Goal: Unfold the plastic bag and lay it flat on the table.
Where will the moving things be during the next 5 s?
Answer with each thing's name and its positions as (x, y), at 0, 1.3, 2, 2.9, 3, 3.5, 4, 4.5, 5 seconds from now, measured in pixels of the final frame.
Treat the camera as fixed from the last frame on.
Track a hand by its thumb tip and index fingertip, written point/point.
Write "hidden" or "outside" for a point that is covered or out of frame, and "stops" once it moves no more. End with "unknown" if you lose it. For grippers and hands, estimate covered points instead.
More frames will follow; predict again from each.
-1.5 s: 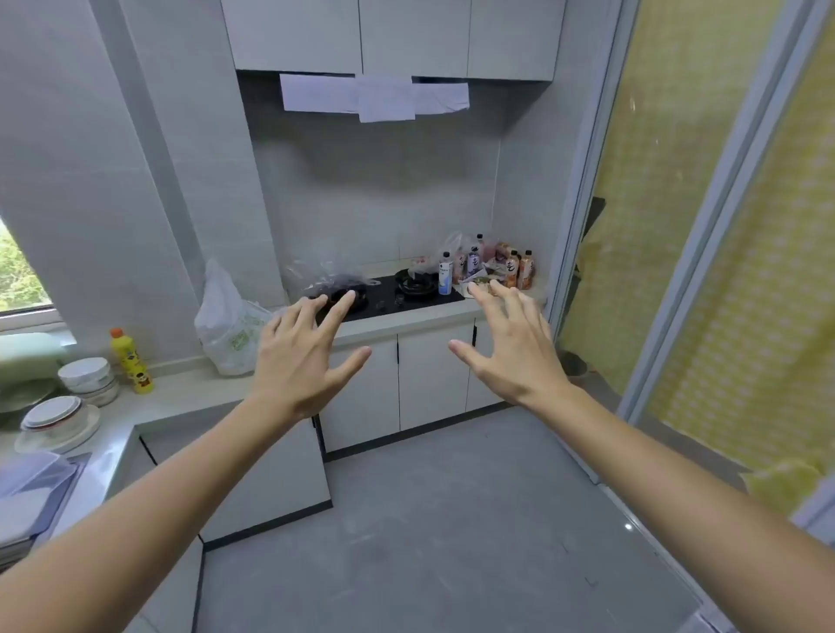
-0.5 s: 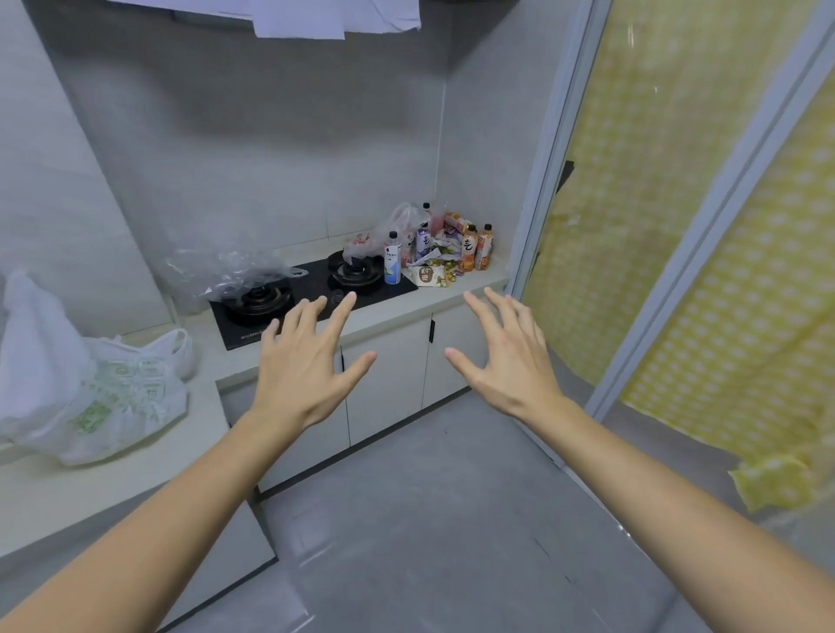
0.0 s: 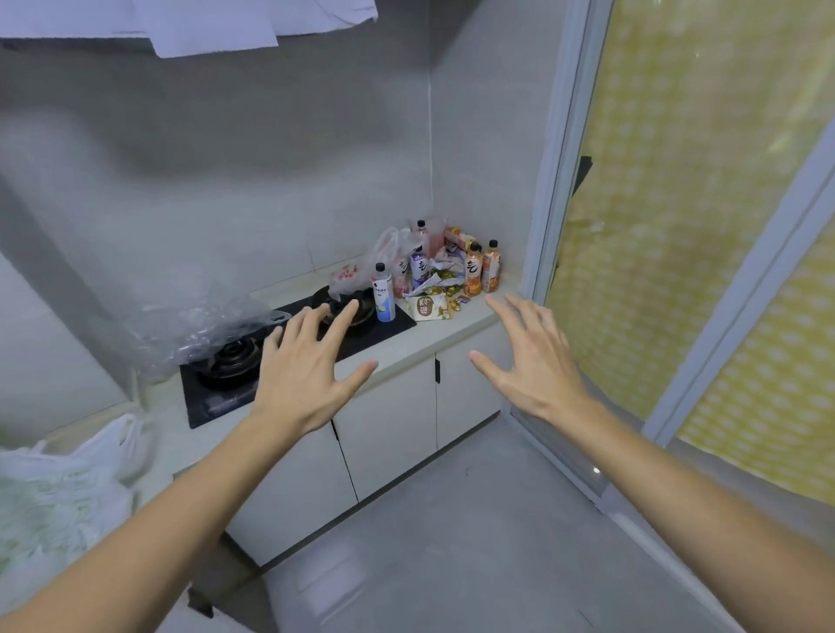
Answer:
translucent plastic bag with red print: (369, 265) (369, 265) (369, 265) (374, 260) (377, 257) (355, 281) (343, 296) stops
left hand: (371, 355)/(349, 302) (408, 227)/(394, 211) (403, 240)/(388, 225) (381, 237)/(379, 244) (378, 233)/(375, 243) (360, 252)/(354, 257) (351, 267)/(346, 274) (344, 273)/(338, 286) (350, 281)/(333, 298)
right hand: (472, 349)/(491, 295) (441, 233)/(447, 212) (421, 247)/(412, 233) (401, 216)/(405, 224) (398, 206)/(411, 211) (390, 226)/(372, 224) (382, 258)/(375, 263) (371, 254)/(373, 253) (391, 256)/(391, 252)

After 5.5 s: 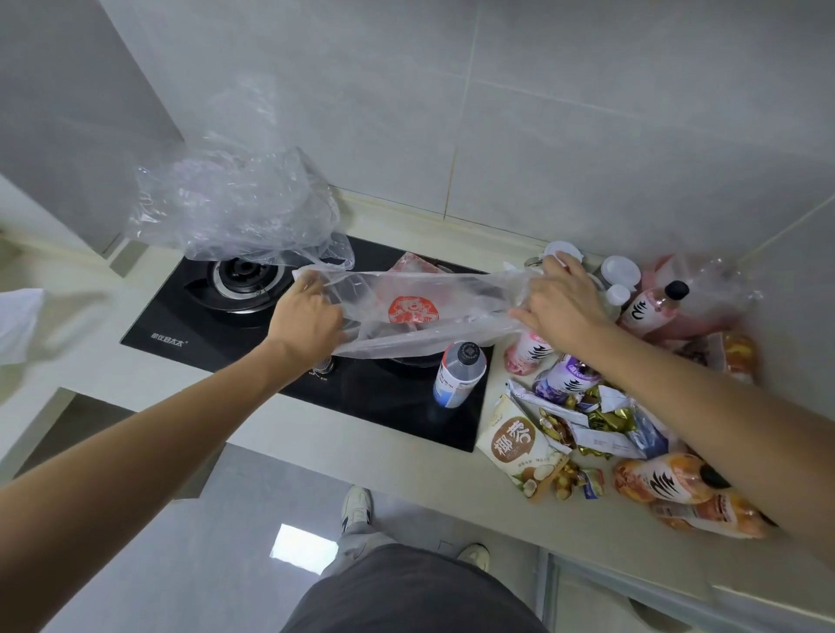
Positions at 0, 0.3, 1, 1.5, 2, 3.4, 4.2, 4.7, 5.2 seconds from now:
translucent plastic bag with red print: (420, 311) (413, 306) (396, 294) (385, 308) (392, 303) (332, 410) (273, 426) (338, 428) (337, 413)
left hand: (358, 330)/(320, 335) (333, 331)/(312, 331) (329, 324)/(297, 319) (316, 323)/(291, 308) (291, 313)/(304, 308) (225, 457)/(183, 368) (166, 454)/(171, 377) (241, 452)/(268, 378) (272, 411)/(242, 406)
right hand: (509, 311)/(542, 319) (502, 318)/(525, 303) (487, 296)/(513, 289) (517, 327)/(498, 329) (491, 295)/(526, 291) (481, 416)/(516, 433) (383, 461)/(392, 413) (466, 473)/(424, 435) (426, 458)/(412, 455)

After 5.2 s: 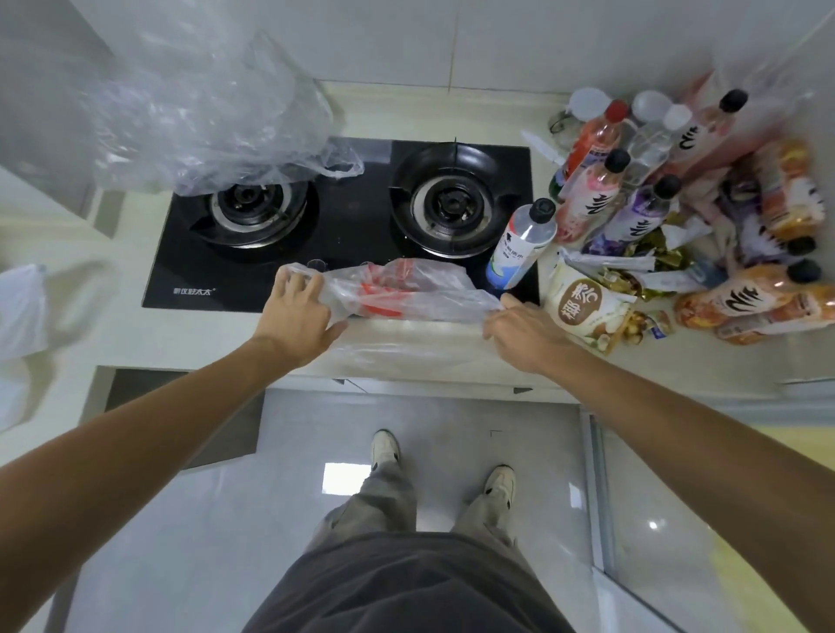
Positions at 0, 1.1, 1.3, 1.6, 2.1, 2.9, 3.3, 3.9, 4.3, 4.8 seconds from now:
translucent plastic bag with red print: (407, 313) (431, 325) (437, 331) (443, 326) (454, 337) (452, 346) (451, 344) (455, 327) stops
left hand: (342, 326)/(308, 330) (370, 336)/(384, 304) (390, 338)/(386, 304) (395, 355)/(405, 310) (380, 367)/(378, 368) (387, 350)/(388, 340) (394, 377)/(389, 325) (406, 364)/(414, 279) (403, 337)/(395, 307) (400, 341)/(398, 303)
right hand: (507, 335)/(489, 337) (501, 353)/(516, 360) (511, 374)/(526, 367) (547, 369)/(507, 352) (529, 377)/(511, 324) (516, 363)/(519, 336) (521, 387)/(519, 321) (512, 377)/(516, 300) (518, 347)/(515, 311) (539, 334)/(523, 333)

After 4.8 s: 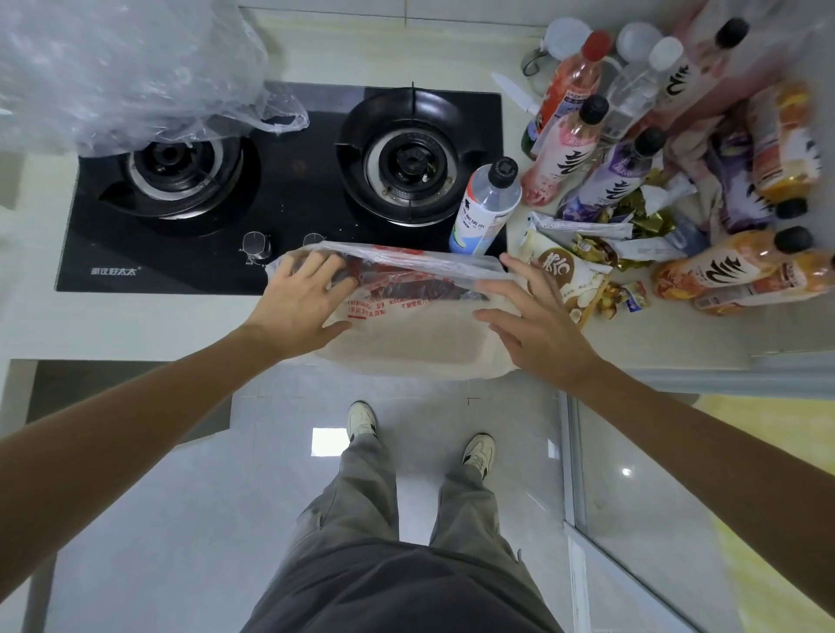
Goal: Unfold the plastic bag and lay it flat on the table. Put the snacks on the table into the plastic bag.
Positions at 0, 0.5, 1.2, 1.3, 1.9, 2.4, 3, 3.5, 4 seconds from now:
small yellow and white snack packet: (594, 248) (594, 248) (594, 248) (594, 248) (594, 248) (594, 248) (596, 256) (599, 263) (600, 269)
small blue and red candy packet: (634, 296) (634, 296) (634, 296) (634, 296) (634, 296) (634, 296) (626, 310) (619, 322) hidden
left hand: (349, 325)/(345, 282) (344, 340)/(363, 307) (354, 339)/(344, 298) (357, 344)/(346, 289) (374, 338)/(371, 281) (487, 326)/(474, 281) (598, 292)/(611, 247) (585, 286)/(597, 254) (580, 280)/(607, 262)
right hand: (502, 314)/(485, 313) (490, 315)/(488, 310) (472, 337)/(485, 341) (470, 335)/(484, 315) (464, 334)/(478, 280) (558, 325)/(566, 294) (618, 337)/(622, 287) (617, 342)/(628, 309) (639, 343)/(641, 310)

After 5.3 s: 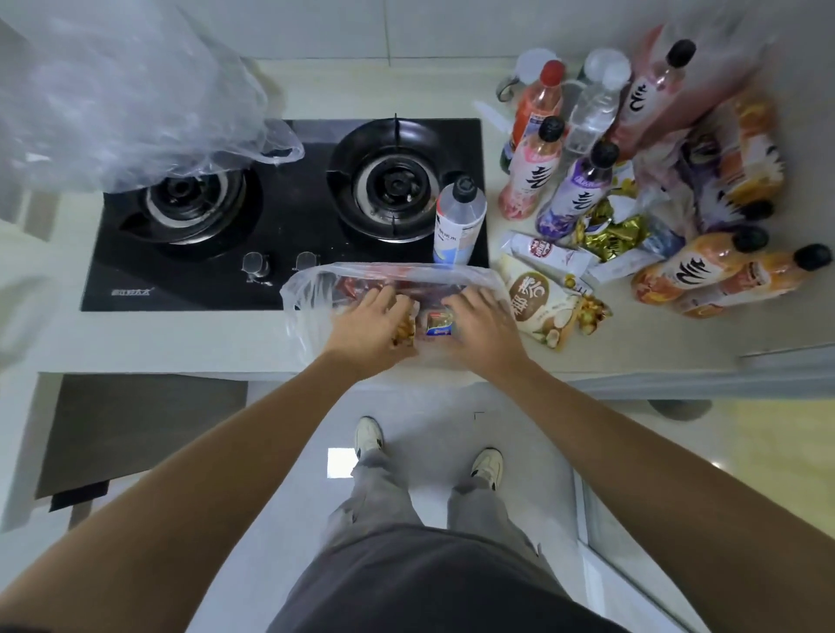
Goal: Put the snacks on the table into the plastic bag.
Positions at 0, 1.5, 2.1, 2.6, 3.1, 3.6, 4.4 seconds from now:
cream and brown coconut snack pouch: (539, 301) (535, 320) (542, 323) (547, 327) (413, 346) (395, 306) (376, 293)
small yellow and white snack packet: (587, 307) (604, 314) (600, 323) (611, 330) (492, 321) (442, 304) hidden
left hand: (411, 351)/(403, 312) (538, 381)/(565, 352) (566, 359)/(532, 301) (568, 345)/(546, 329) (417, 354)/(400, 344) (394, 342)/(383, 313) (518, 292)/(518, 258)
right hand: (439, 338)/(450, 309) (606, 344)/(623, 336) (593, 348)/(619, 329) (614, 343)/(623, 343) (499, 338)/(504, 337) (449, 325)/(453, 317) (576, 309)/(584, 284)

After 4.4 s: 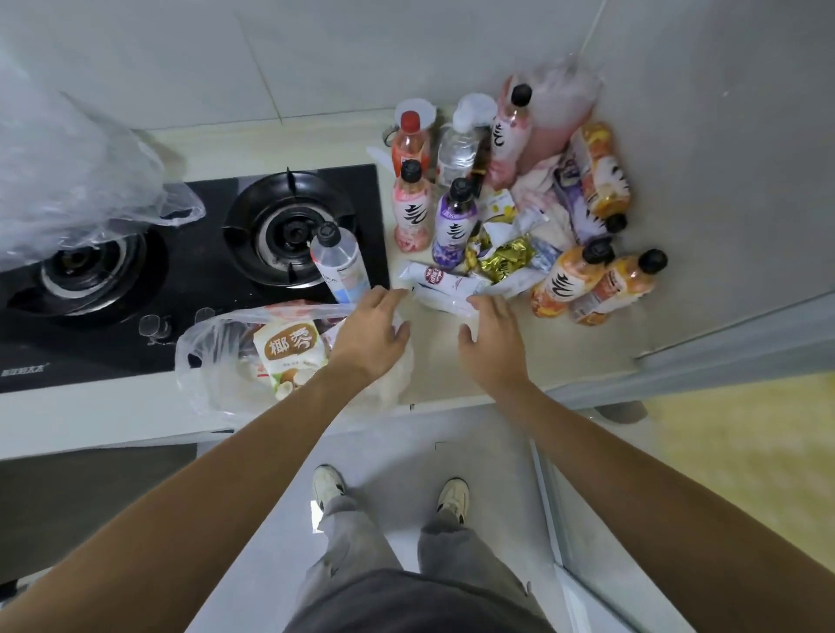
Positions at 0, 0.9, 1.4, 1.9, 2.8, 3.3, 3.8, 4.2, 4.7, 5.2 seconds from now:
white stick packet with red logo: (441, 281) (451, 280) (373, 293) (301, 349) (310, 338) (310, 338) (310, 338) (310, 338) (310, 338) hidden
white stick packet: (515, 283) (512, 292) (422, 327) (335, 353) (338, 335) stops
white stick packet: (444, 303) (444, 303) (444, 303) (444, 303) (444, 303) (464, 314) (464, 304) (370, 296) (276, 341) (311, 354)
small white plastic bottle: hidden (478, 284) (478, 284) (478, 284) (478, 284) (475, 291) (490, 303) (425, 299) (335, 347) (347, 324)
left hand: (406, 323)/(405, 290) (442, 280)/(449, 266) (366, 295)/(363, 306) (301, 357)/(290, 343) (392, 330)/(395, 307) (451, 320)/(455, 295) (452, 317)/(447, 306) (362, 318)/(355, 305) (277, 362)/(271, 361) (296, 336)/(291, 315)
right hand: (467, 332)/(472, 308) (489, 303)/(500, 292) (417, 350)/(420, 357) (341, 367)/(347, 360) (456, 333)/(459, 308) (484, 318)/(472, 291) (493, 310)/(494, 297) (424, 314)/(433, 287) (334, 360)/(339, 337) (359, 343)/(361, 325)

